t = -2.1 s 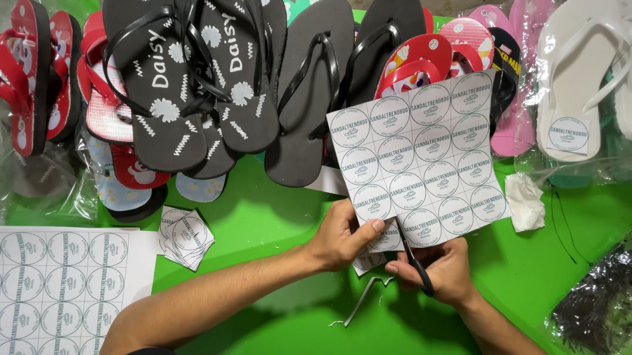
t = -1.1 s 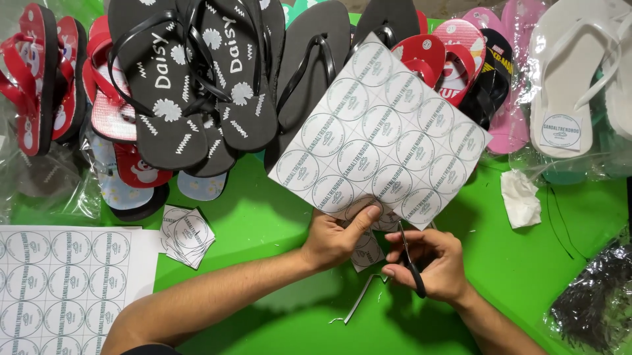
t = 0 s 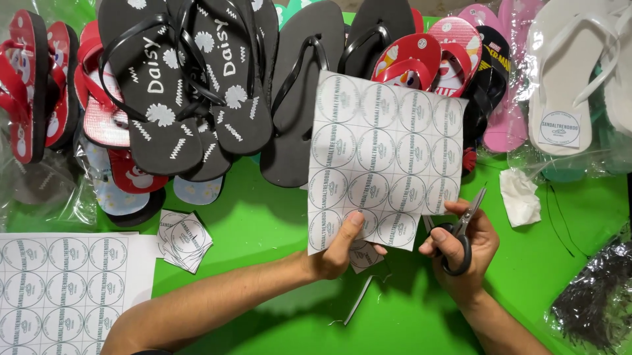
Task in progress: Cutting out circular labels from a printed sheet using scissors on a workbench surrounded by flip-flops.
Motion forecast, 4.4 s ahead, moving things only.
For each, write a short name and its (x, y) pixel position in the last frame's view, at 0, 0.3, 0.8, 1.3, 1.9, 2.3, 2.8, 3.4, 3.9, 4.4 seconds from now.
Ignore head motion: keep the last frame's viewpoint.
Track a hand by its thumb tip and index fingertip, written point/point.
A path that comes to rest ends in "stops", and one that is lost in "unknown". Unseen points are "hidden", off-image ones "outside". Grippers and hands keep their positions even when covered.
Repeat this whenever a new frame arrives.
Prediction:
printed label sheet with a notched corner: (385, 158) (380, 166) (398, 154) (393, 132) (399, 153) (404, 159) stops
black-handled scissors: (460, 231) (460, 220) (468, 217) (437, 239) stops
left hand: (365, 218)/(389, 215) (384, 256)/(405, 221) (378, 198)/(390, 193) (360, 187)/(373, 176) (354, 199)/(368, 186) (356, 200)/(369, 187) (357, 200)/(370, 186) (357, 201)/(369, 193) stops
right hand: (436, 232)/(446, 210) (448, 226)/(435, 194) (452, 219)/(450, 196) (411, 242)/(420, 221) (405, 240)/(409, 223) (408, 249)/(416, 225) (408, 245)/(414, 229) (406, 244)/(414, 229) (405, 245)/(413, 226) (407, 243)/(413, 224)

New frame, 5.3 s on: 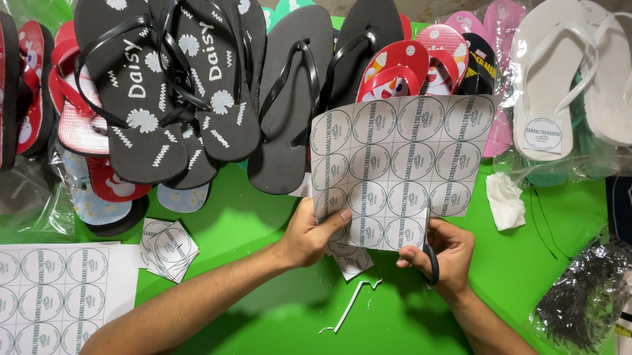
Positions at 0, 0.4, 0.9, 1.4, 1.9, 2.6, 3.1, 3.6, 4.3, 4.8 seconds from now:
printed label sheet with a notched corner: (399, 170) (404, 174) (404, 175) (403, 174) (403, 173) (404, 173) (406, 178) stops
right hand: (398, 253)/(410, 241) (402, 253)/(415, 221) (400, 253)/(414, 236) (398, 249)/(418, 246) (398, 248)/(422, 253) (400, 248)/(421, 244) (406, 246)/(419, 214) (405, 246)/(420, 212) (400, 245)/(421, 242) (398, 245)/(425, 251)

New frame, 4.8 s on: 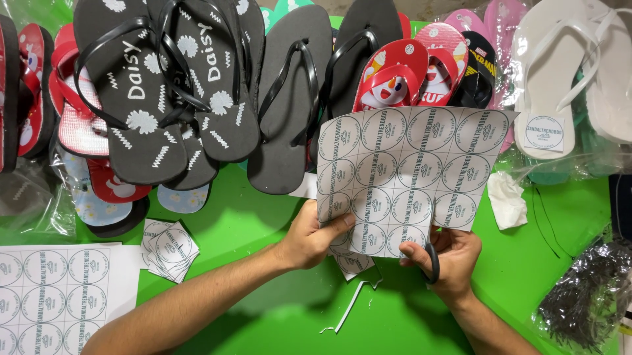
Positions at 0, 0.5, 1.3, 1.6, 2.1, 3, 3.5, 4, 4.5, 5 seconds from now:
right hand: (399, 245)/(426, 251) (404, 245)/(424, 240) (400, 243)/(423, 253) (400, 243)/(427, 260) (401, 243)/(431, 259) (408, 243)/(429, 209) (403, 242)/(428, 246) (404, 242)/(431, 249) (403, 242)/(426, 258) (403, 241)/(424, 246)

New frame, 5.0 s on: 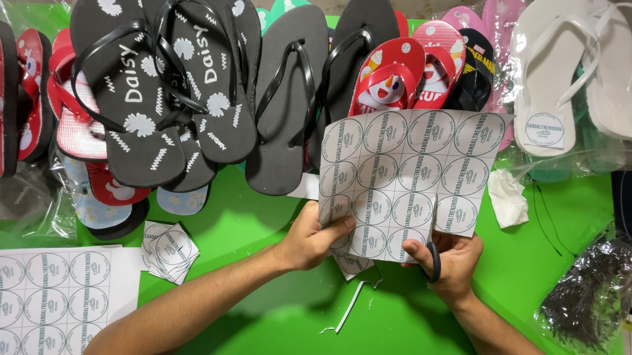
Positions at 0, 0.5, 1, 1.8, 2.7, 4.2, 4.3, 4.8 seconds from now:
printed label sheet with a notched corner: (408, 182) (412, 185) (410, 185) (406, 185) (371, 118) (358, 139) stops
black-handled scissors: (432, 245) (433, 245) (432, 243) (431, 243) (431, 252) (412, 255) (414, 255) (406, 264)
left hand: (352, 220)/(365, 209) (353, 220)/(364, 212) (353, 220)/(361, 217) (354, 238)/(361, 215) (335, 197)/(347, 173) (365, 208)/(360, 223) (365, 213)/(360, 231) (376, 218)/(375, 222)
right hand: (403, 240)/(424, 245) (409, 241)/(435, 209) (405, 239)/(426, 232) (402, 239)/(429, 240) (402, 259)/(415, 219) (383, 264)/(391, 218) (384, 264)/(390, 223) (384, 281)/(383, 248)

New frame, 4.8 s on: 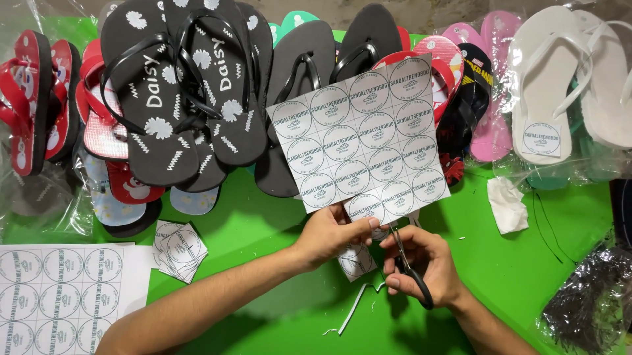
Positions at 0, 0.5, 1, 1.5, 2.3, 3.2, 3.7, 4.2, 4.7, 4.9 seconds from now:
printed label sheet with a notched corner: (360, 140) (370, 149) (372, 153) (371, 153) (370, 152) (370, 152) (367, 152) (371, 157) stops
left hand: (377, 220)/(377, 225) (380, 231)/(379, 235) (379, 232)/(377, 236) (380, 233)/(377, 237) (379, 232)/(378, 237) (379, 232)/(378, 237) (380, 230)/(378, 239) (382, 235)/(381, 237) (383, 236)/(384, 238) (382, 235)/(385, 234)

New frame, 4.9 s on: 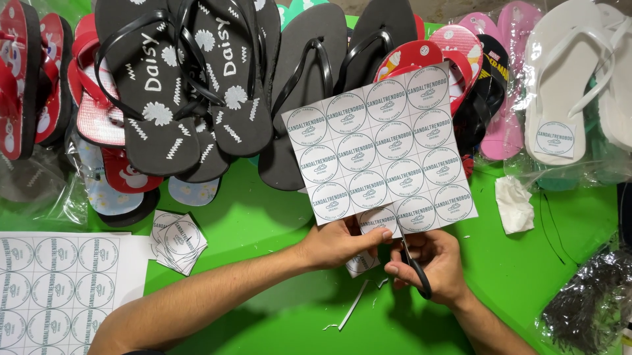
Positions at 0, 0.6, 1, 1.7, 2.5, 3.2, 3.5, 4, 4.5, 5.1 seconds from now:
left hand: (389, 233)/(391, 231) (389, 232)/(384, 239) (389, 233)/(382, 242) (387, 228)/(385, 237) (390, 232)/(389, 241) (390, 232)/(389, 240) (390, 232)/(389, 239) (389, 232)/(390, 240) (391, 235)/(395, 235) (390, 235)/(396, 235)

